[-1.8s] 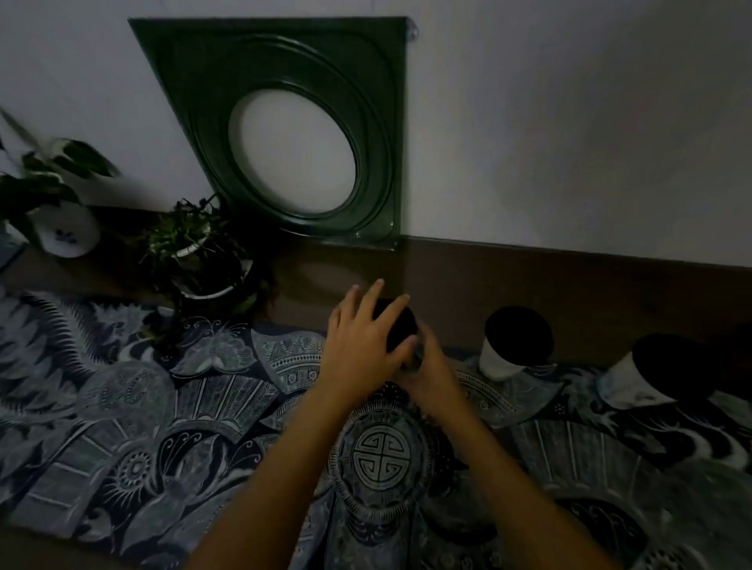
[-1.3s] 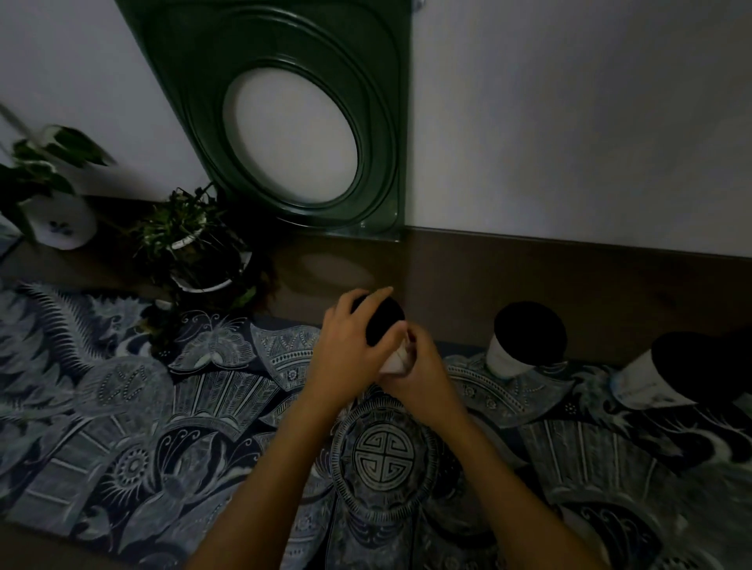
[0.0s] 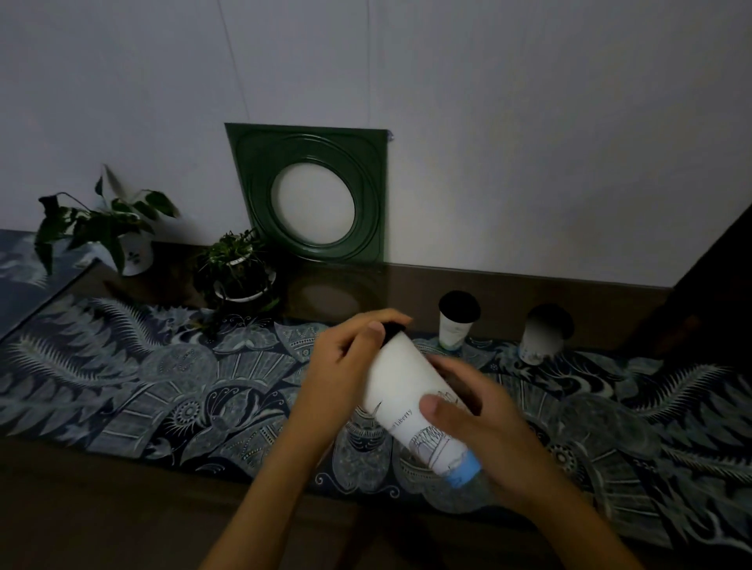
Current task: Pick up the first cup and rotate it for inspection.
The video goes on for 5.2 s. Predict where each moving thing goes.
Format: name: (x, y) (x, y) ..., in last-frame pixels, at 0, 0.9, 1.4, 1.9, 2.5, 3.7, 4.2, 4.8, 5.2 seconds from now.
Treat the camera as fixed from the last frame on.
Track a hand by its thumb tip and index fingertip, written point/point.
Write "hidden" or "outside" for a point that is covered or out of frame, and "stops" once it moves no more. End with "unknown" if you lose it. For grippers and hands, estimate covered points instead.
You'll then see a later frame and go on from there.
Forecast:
white printed paper cup with black lid: (421, 405) (398, 408) (398, 412) (388, 416) (379, 429) (386, 436) (396, 431) (410, 429) (398, 414)
left hand: (379, 322)/(408, 322) (357, 335)/(394, 332) (354, 343)/(387, 337) (354, 365)/(369, 342) (335, 366)/(359, 350) (331, 347)/(366, 335) (347, 337)/(385, 328) (351, 330)/(386, 324) (346, 322)/(377, 310)
right hand: (418, 410)/(416, 355) (381, 456)/(403, 356) (374, 467)/(398, 355) (381, 448)/(386, 379) (368, 452)/(367, 392) (385, 449)/(374, 395) (393, 464)/(394, 374) (401, 423)/(393, 387) (391, 470)/(401, 360)

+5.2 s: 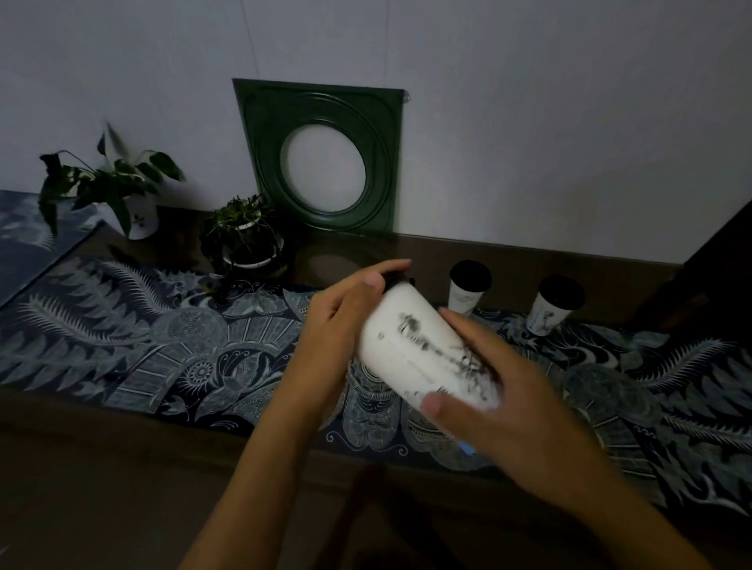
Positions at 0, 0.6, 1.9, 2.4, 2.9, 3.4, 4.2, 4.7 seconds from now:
white printed paper cup with black lid: (428, 362) (429, 369) (465, 306) (476, 299) (484, 300) (478, 306) (471, 290) (472, 287)
left hand: (376, 272)/(405, 263) (367, 269)/(403, 261) (398, 296)/(448, 300) (411, 297)/(474, 314) (415, 298)/(482, 317) (409, 300)/(489, 325) (381, 296)/(435, 289) (376, 294)/(431, 288)
right hand: (424, 412)/(431, 311) (449, 387)/(432, 320) (472, 249)/(490, 219) (469, 255)/(495, 200) (473, 262)/(501, 202) (475, 269)/(475, 203) (461, 252)/(510, 200) (468, 250)/(513, 198)

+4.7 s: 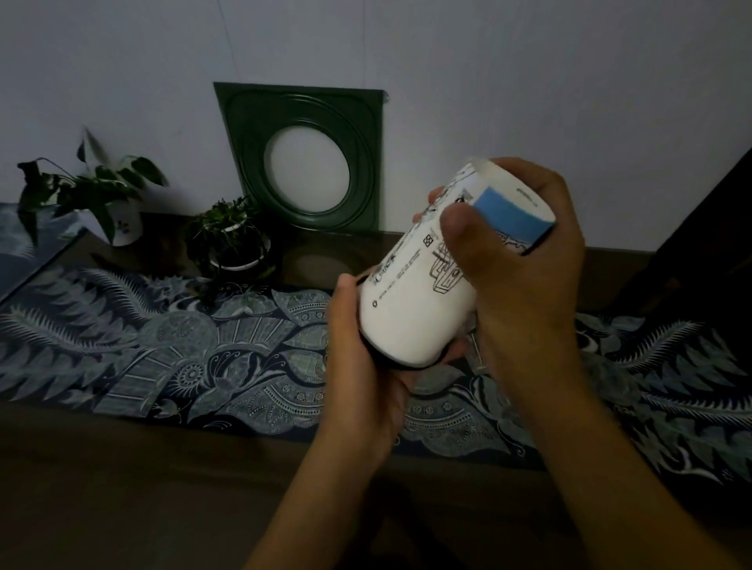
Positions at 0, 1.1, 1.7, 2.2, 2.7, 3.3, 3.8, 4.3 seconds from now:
white printed paper cup with black lid: (447, 266) (400, 318) (390, 332) (394, 326) (391, 320) (385, 311) (390, 320) (396, 323)
left hand: (358, 277)/(410, 271) (302, 252)/(356, 252) (308, 261)/(360, 255) (307, 260)/(357, 255) (306, 256)/(346, 249) (299, 256)/(333, 253) (284, 259)/(332, 251) (290, 264)/(350, 258)
right hand: (437, 227)/(479, 181) (407, 391)/(399, 268) (409, 413)/(386, 282) (407, 399)/(392, 276) (389, 375)/(387, 274) (390, 374)/(391, 261) (417, 325)/(399, 265) (429, 321)/(405, 270)

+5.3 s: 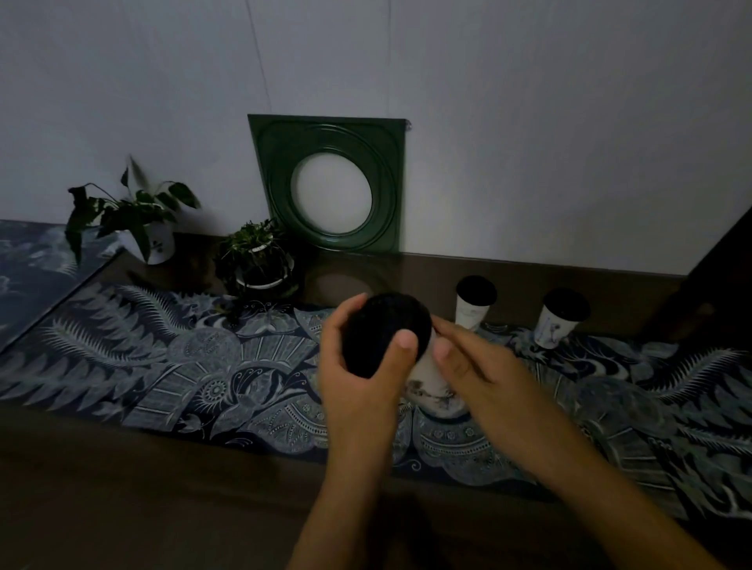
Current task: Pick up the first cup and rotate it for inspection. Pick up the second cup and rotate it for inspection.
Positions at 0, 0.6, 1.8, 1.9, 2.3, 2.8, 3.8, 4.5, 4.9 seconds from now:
white printed paper cup with black lid: (405, 353) (395, 400) (391, 484) (390, 486) (387, 499) stops
white printed paper cup with black lid: (474, 302) (474, 302) (474, 302) (474, 302) (474, 302) (474, 302) (502, 232) (570, 144) outside
left hand: (408, 338)/(372, 297) (355, 399)/(373, 378) (357, 477)/(369, 469) (357, 476)/(365, 465) (358, 472)/(345, 437) (411, 379)/(391, 340) (494, 290)/(481, 273) (445, 259)/(459, 258) (449, 288)/(485, 286)
right hand: (432, 343)/(409, 309) (422, 393)/(404, 372) (409, 483)/(401, 473) (408, 483)/(408, 464) (405, 475)/(422, 429) (457, 377)/(484, 339) (456, 309)/(463, 301) (462, 329)/(480, 276) (492, 386)/(510, 300)

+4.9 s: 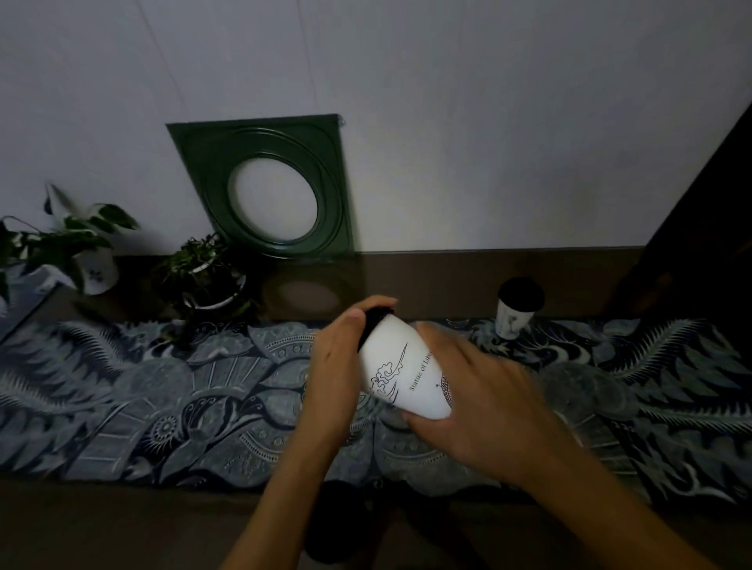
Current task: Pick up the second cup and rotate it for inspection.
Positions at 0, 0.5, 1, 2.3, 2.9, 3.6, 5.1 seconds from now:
white printed paper cup with black lid: (407, 370) (530, 469) (570, 495) (525, 465) (512, 443) (526, 472) (529, 497)
left hand: (356, 315)/(398, 307) (444, 369)/(485, 355) (470, 374)/(503, 345) (429, 376)/(469, 371) (411, 366)/(453, 359) (422, 371)/(469, 365) (419, 385)/(465, 371)
right hand: (406, 423)/(423, 322) (543, 518)/(493, 441) (626, 557)/(557, 440) (564, 465)/(511, 418) (558, 427)/(511, 406) (572, 489)/(522, 414) (603, 566)/(536, 431)

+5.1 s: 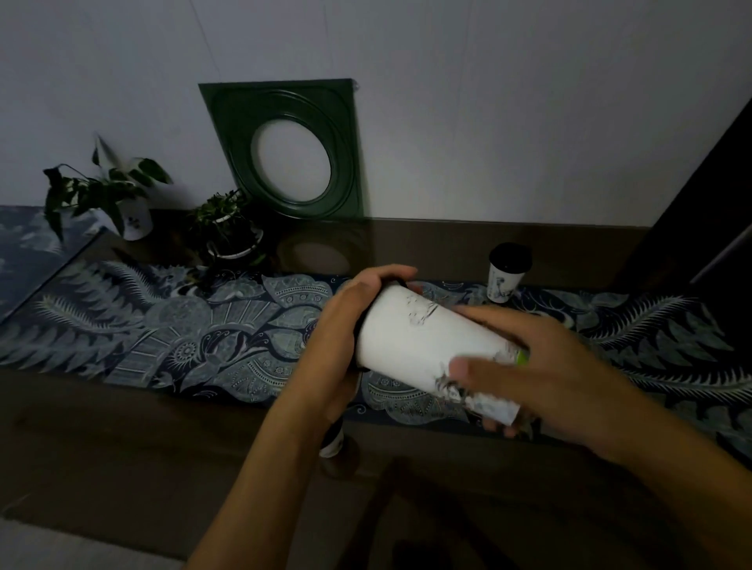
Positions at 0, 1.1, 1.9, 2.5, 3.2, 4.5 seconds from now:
white printed paper cup with black lid: (437, 353) (436, 353) (452, 340) (454, 333) (451, 343) (462, 358)
left hand: (368, 273)/(409, 270) (381, 277)/(416, 287) (389, 267)/(425, 276) (386, 264)/(424, 272) (382, 271)/(417, 279) (396, 283)/(424, 293)
right hand: (457, 363)/(443, 300) (456, 419)/(440, 312) (473, 377)/(461, 292) (467, 361)/(461, 295) (472, 324)/(455, 307) (484, 343)/(461, 332)

